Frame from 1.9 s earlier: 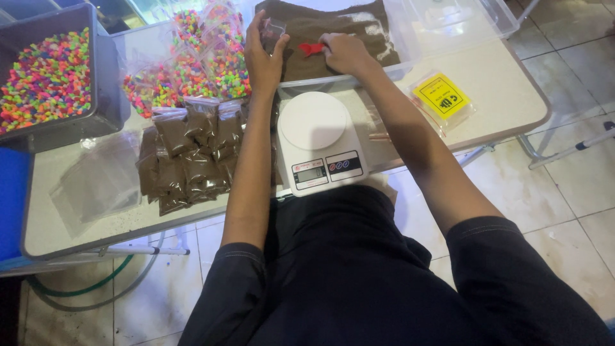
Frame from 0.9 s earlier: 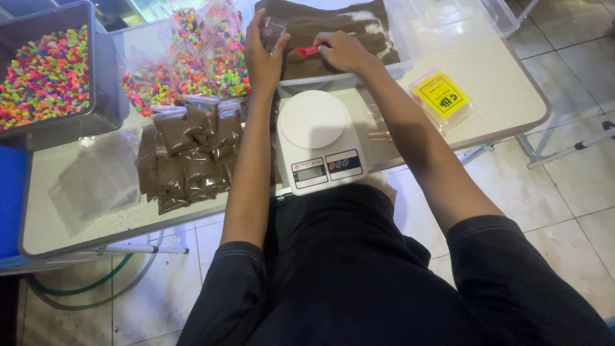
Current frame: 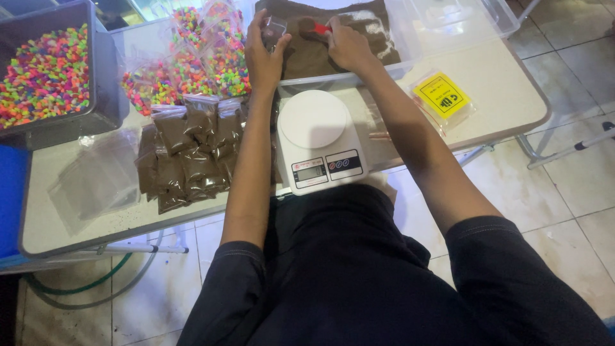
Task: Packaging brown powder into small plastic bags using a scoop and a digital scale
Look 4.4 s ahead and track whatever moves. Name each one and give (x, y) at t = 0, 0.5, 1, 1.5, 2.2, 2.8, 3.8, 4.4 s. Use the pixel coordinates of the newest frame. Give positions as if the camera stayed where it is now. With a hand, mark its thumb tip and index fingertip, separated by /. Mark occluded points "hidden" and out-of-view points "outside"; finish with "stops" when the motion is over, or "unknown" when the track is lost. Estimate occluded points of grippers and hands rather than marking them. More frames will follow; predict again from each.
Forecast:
red plastic measuring scoop: (320, 30) (311, 24) (305, 32) (306, 35) (318, 12) (329, 9) (327, 18) (319, 44)
small clear zip bag for brown powder: (274, 32) (281, 36) (283, 38) (285, 41) (269, 30) (279, 23) (283, 19) (270, 13)
left hand: (289, 35)/(265, 11) (295, 42)/(275, 15) (300, 45)/(280, 15) (302, 47)/(287, 20) (283, 32)/(269, 11) outside (301, 32)/outside (277, 8)/outside
right hand: (327, 31)/(328, 34) (320, 28)/(320, 29) (313, 34)/(314, 33) (310, 35)/(314, 34) (333, 18)/(329, 14) (340, 18)/(338, 13) (339, 25)/(337, 24) (328, 44)/(328, 46)

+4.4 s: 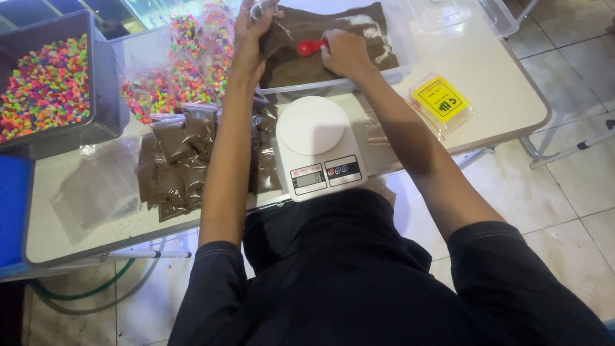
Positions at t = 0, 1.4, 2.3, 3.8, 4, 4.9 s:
red plastic measuring scoop: (316, 45) (311, 34) (307, 34) hidden hidden (409, 64)
small clear zip bag for brown powder: (266, 15) (288, 40) (288, 43) (295, 27) (309, 32) (372, 44)
left hand: (272, 10)/outside (302, 53)/(283, 13) (304, 53)/(284, 11) (289, 18)/outside (303, 12)/outside (320, 34)/(323, 25)
right hand: (325, 45)/(325, 47) (316, 36)/(318, 36) (319, 36)/(314, 32) (401, 52)/(414, 41) (362, 58)/(376, 24) (369, 65)/(371, 44)

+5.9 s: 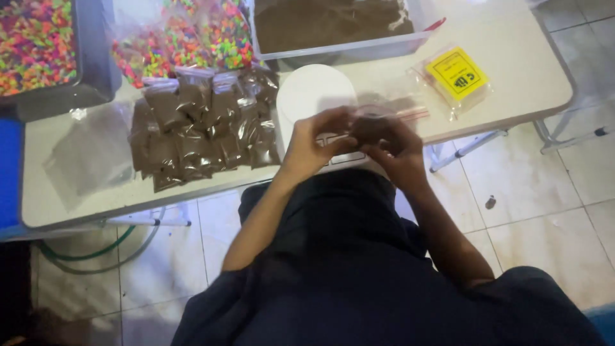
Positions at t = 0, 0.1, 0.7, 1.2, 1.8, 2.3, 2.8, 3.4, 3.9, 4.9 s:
small clear zip bag for brown powder: (371, 125) (348, 136) (317, 139) (319, 142) (322, 145) (325, 151) (330, 162) (327, 160) (320, 93) (318, 90)
left hand: (358, 143)/(351, 104) (340, 146)/(331, 120) (303, 153)/(290, 125) (323, 156)/(311, 140) (321, 153)/(311, 137) (314, 147)/(309, 143) (327, 156)/(325, 156) (317, 151)/(314, 151) (303, 93)/(303, 85) (272, 159)/(269, 158)
right hand: (357, 148)/(370, 129) (336, 158)/(346, 139) (312, 164)/(315, 148) (318, 164)/(321, 148) (318, 163)/(326, 144) (324, 159)/(330, 144) (327, 159)/(333, 158) (334, 155)/(344, 155) (329, 98)/(334, 91) (401, 155)/(407, 147)

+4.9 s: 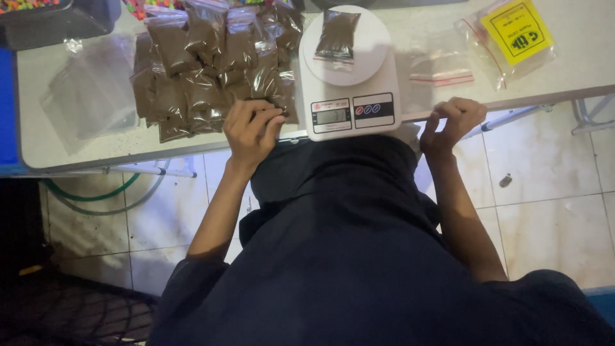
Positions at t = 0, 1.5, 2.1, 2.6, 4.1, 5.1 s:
small clear zip bag for brown powder: (337, 37) (337, 37) (334, 33) (334, 43) (348, 43) (343, 35)
left hand: (283, 115)/(280, 114) (332, 71)/(331, 54) (320, 47)/(324, 47) (336, 41)/(337, 24) (338, 28)/outside (349, 32)/outside
right hand: (430, 120)/(437, 110) (365, 63)/(359, 58) (333, 56)/(340, 55) (348, 36)/(347, 37) (351, 37)/(353, 19) (357, 28)/(353, 16)

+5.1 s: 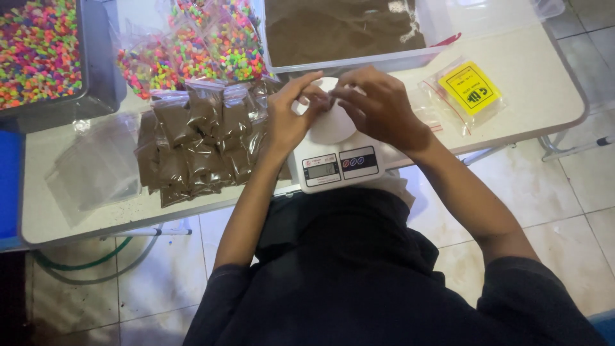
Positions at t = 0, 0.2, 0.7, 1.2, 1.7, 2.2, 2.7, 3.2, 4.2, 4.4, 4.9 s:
red plastic measuring scoop: (440, 44) (440, 44) (440, 44) (440, 44) (440, 44) (440, 41) (400, 23) (341, 46) (363, 21) (359, 22) (331, 62)
small clear zip bag for brown powder: (325, 100) (326, 99) (321, 102) (324, 101) (312, 102) (311, 105) (311, 108) (310, 108) (305, 97) (302, 96) (296, 98)
left hand: (330, 100)/(324, 70) (327, 100)/(327, 71) (335, 101)/(322, 68) (336, 120)/(328, 75) (332, 113)/(316, 75) (329, 114)/(312, 79) (329, 116)/(314, 81) (329, 115)/(314, 82) (326, 97)/(310, 75) (325, 95)/(307, 72) (325, 97)/(302, 71)
right hand: (336, 97)/(332, 89) (334, 92)/(335, 81) (332, 99)/(327, 92) (332, 109)/(336, 104) (428, 22)/(449, 18) (449, 32)/(459, 34) (413, 8)/(416, 6) (353, 31)/(353, 31) (395, 9)/(396, 9) (388, 12)/(390, 12) (356, 44)/(361, 42)

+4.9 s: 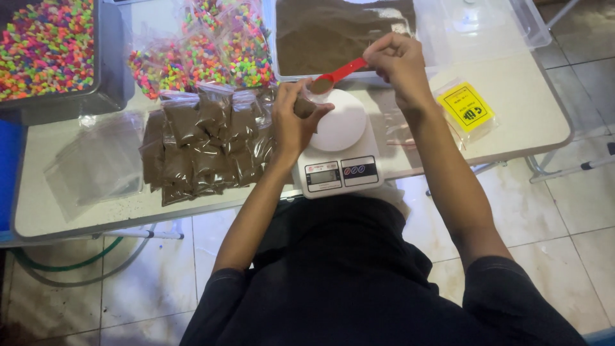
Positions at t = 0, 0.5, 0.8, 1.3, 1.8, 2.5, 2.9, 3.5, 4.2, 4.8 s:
red plastic measuring scoop: (340, 73) (332, 80) (329, 84) (342, 69) (435, 47) (438, 64) stops
small clear zip bag for brown powder: (305, 105) (305, 104) (306, 104) (306, 104) (312, 106) (319, 106) (319, 103) (335, 113) (335, 114) (336, 119)
left hand: (333, 105)/(312, 80) (335, 108)/(312, 78) (334, 107)/(311, 78) (330, 103)/(309, 75) (327, 106)/(314, 72) (330, 107)/(316, 74) (329, 106)/(318, 77) (329, 114)/(339, 98) (339, 120)/(332, 98) (341, 129)/(335, 98)
right hand: (364, 58)/(369, 56) (350, 62)/(356, 61) (346, 70)/(349, 71) (369, 56)/(374, 53) (450, 43)/(454, 44) (445, 53)/(460, 49) (442, 47)/(462, 41) (342, 111)/(348, 102) (345, 112)/(349, 109) (338, 125)/(346, 102)

